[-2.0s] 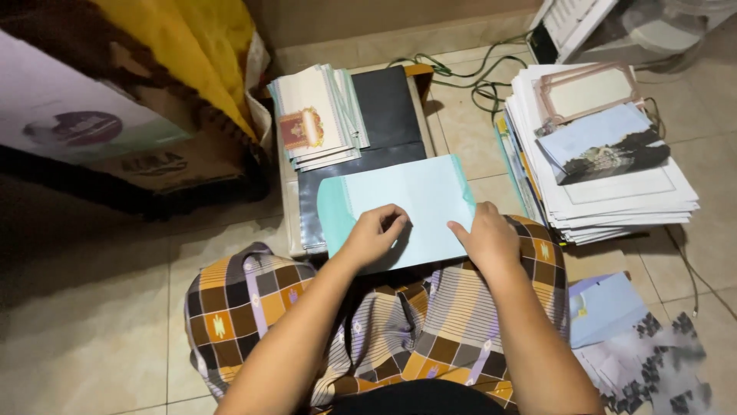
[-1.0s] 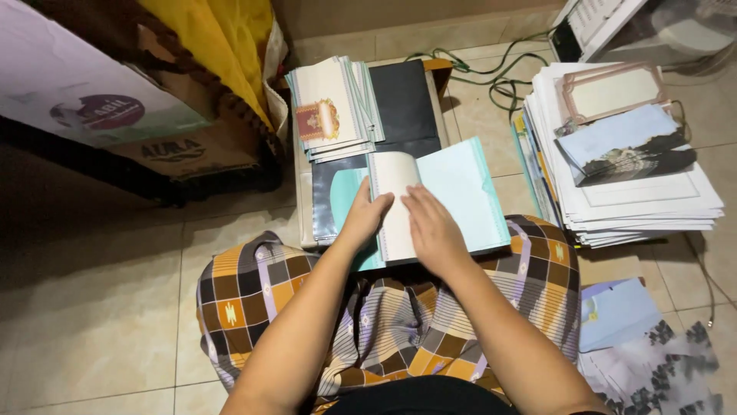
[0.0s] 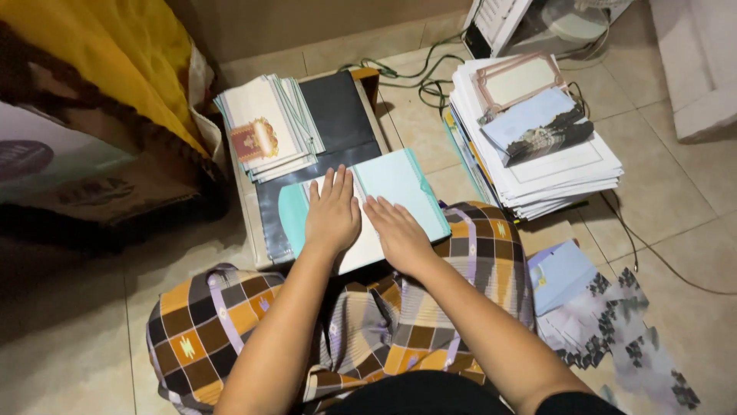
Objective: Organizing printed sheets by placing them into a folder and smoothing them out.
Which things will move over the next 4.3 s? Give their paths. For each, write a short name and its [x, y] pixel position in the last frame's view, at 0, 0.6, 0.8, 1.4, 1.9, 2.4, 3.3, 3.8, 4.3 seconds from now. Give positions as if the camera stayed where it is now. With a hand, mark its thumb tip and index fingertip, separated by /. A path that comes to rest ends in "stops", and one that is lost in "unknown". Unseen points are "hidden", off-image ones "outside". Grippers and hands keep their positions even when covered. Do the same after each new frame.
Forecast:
teal and cream invitation card: [349, 219] [350, 222] [351, 220] [353, 221] [352, 223] [344, 218] [347, 217] [375, 220] [349, 215]
left hand: [353, 199]/[348, 173] [354, 197]/[350, 171] [353, 196]/[348, 171] [357, 204]/[353, 180] [357, 196]/[357, 171] [355, 203]/[347, 176] [349, 211]/[347, 184] [345, 215]/[347, 198] [345, 212]/[334, 177]
right hand: [381, 222]/[362, 201] [382, 220]/[365, 198] [370, 196]/[358, 171] [377, 210]/[360, 188] [387, 237]/[371, 214] [386, 234]/[365, 212] [389, 255]/[387, 231] [406, 192]/[413, 176] [383, 219]/[377, 194]

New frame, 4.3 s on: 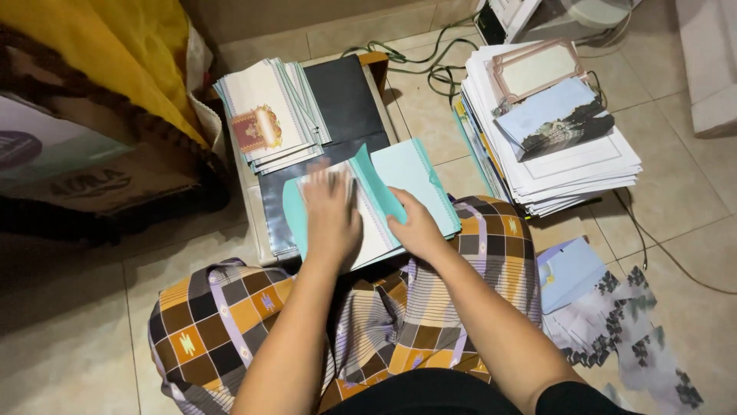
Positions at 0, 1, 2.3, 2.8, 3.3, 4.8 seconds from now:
left hand: [353, 209]/[343, 173] [363, 207]/[353, 179] [365, 204]/[359, 176] [368, 217]/[360, 190] [368, 195]/[362, 169] [374, 203]/[378, 195]
right hand: [392, 217]/[387, 190] [378, 189]/[354, 167] [385, 211]/[370, 185] [377, 196]/[362, 171] [393, 222]/[379, 196] [404, 220]/[394, 188]

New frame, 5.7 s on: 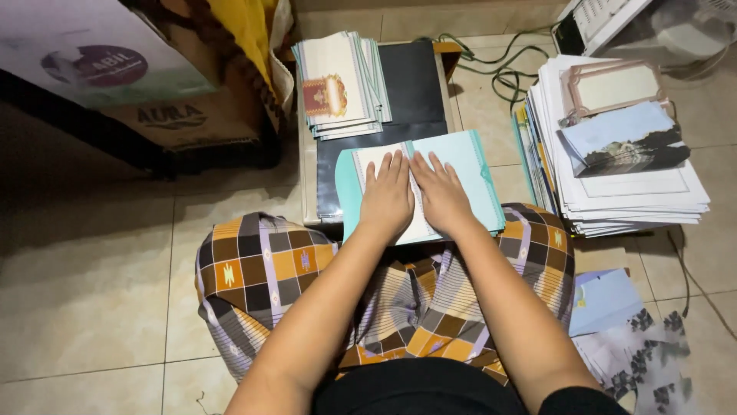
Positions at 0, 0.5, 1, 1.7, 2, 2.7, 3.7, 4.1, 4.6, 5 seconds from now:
teal and cream invitation card: [391, 194] [394, 201] [390, 198] [388, 209] [365, 95] [333, 71] stops
teal and cream invitation card: hidden hidden hidden [447, 171] [447, 171] [426, 165] [424, 167] [435, 164] [431, 176] [417, 199]
left hand: [407, 187]/[406, 161] [411, 183]/[407, 157] [403, 178]/[396, 152] [405, 272]/[418, 235] [337, 156]/[353, 122] [398, 146]/[398, 125] [392, 171]/[398, 185] [407, 186]/[404, 186] [409, 174]/[411, 180] [418, 264]/[400, 195]
right hand: [427, 190]/[412, 165] [430, 208]/[416, 183] [430, 218]/[413, 192] [445, 167]/[440, 145] [437, 170]/[435, 149] [458, 168]/[464, 148] [440, 198]/[421, 191] [448, 193]/[441, 171] [492, 179]/[484, 172] [460, 196]/[482, 181]

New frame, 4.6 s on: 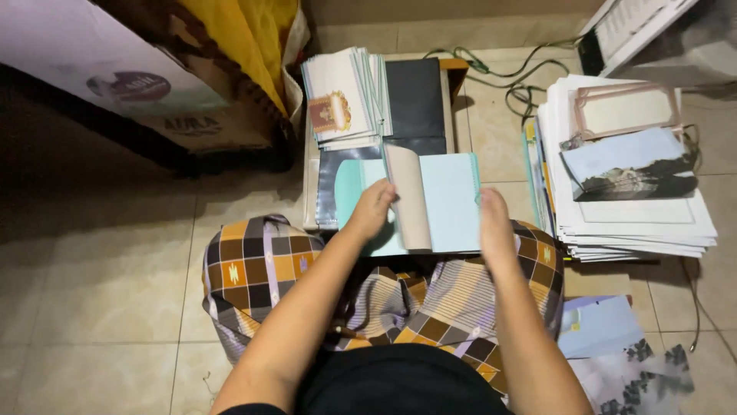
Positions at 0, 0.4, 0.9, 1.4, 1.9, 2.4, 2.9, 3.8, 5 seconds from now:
teal and cream invitation card: [403, 202] [393, 221] [381, 197] [370, 161] [369, 154] [371, 168] [380, 218] [394, 218] [404, 225]
stack of unfolded teal sheets: [415, 205] [403, 208] [396, 182] [390, 151] [387, 144] [383, 162] [391, 213] [406, 224] [413, 221]
small low table with black cover: [385, 144] [385, 144] [378, 136] [373, 105] [372, 102] [371, 115] [378, 161] [388, 164] [383, 167]
left hand: [399, 189]/[403, 193] [403, 277]/[390, 208] [343, 169]/[303, 160] [335, 141]/[303, 137] [333, 133]/[301, 129] [326, 159]/[289, 156] [328, 208]/[293, 200] [333, 222]/[308, 214] [408, 215]/[414, 209]
right hand: [480, 198]/[475, 190] [450, 211]/[475, 197] [429, 185]/[455, 179] [422, 160]/[451, 155] [421, 149]/[450, 146] [421, 168]/[449, 166] [436, 226]/[453, 226] [453, 235]/[477, 227] [456, 234]/[438, 223]

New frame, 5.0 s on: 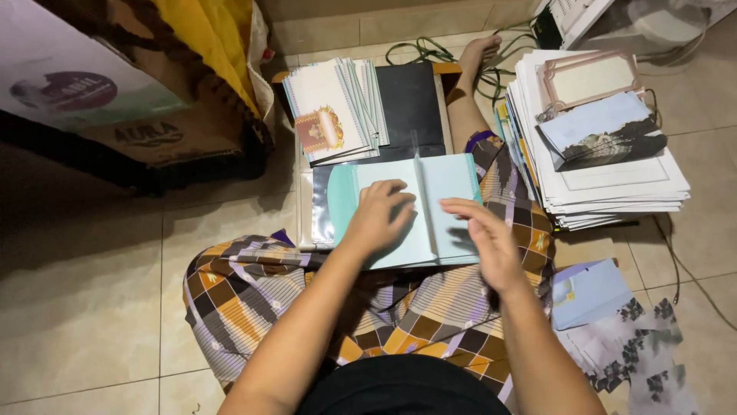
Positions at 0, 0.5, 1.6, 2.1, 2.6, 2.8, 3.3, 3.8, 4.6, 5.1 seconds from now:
teal and cream invitation card: [412, 212] [408, 203] [389, 219] [394, 217] [394, 217] [393, 216] [393, 216] [393, 211] [415, 231] [402, 217]
left hand: [407, 204]/[413, 198] [388, 190]/[397, 185] [403, 193]/[402, 167] [405, 191]/[406, 165] [401, 190]/[396, 165] [403, 190]/[396, 164] [405, 190]/[399, 162] [405, 191]/[401, 163] [418, 220]/[424, 200] [397, 201]/[396, 182]
right hand: [461, 218]/[440, 209] [462, 231]/[461, 201] [424, 230]/[412, 202] [423, 215]/[417, 189] [419, 199]/[412, 173] [426, 238]/[412, 211] [424, 213]/[413, 187] [414, 189]/[408, 163] [459, 224]/[460, 218] [433, 223]/[438, 203]

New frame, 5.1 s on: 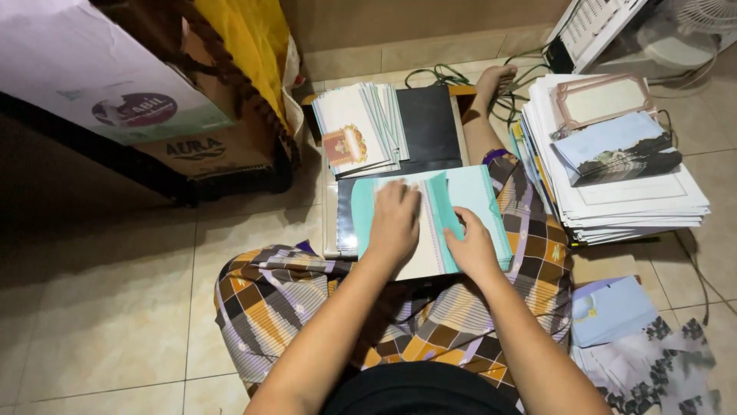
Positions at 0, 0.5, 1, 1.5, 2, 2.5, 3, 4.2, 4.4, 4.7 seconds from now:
teal and cream invitation card: [417, 226] [407, 226] [409, 229] [406, 227] [408, 229] [407, 230] [413, 225] [403, 218] [408, 218] [411, 218]
left hand: [412, 209]/[412, 192] [420, 214]/[420, 192] [420, 214]/[415, 192] [418, 213]/[414, 190] [420, 212]/[417, 188] [420, 214]/[423, 190] [431, 222]/[433, 196] [411, 214]/[413, 202] [422, 223]/[432, 208] [429, 222]/[444, 208]
right hand: [447, 231]/[451, 213] [440, 220]/[420, 195] [443, 224]/[428, 197] [444, 244]/[432, 215] [446, 244]/[435, 218] [441, 224]/[432, 198] [442, 211]/[436, 185] [436, 245]/[438, 228] [447, 241]/[445, 213] [451, 235]/[444, 210]

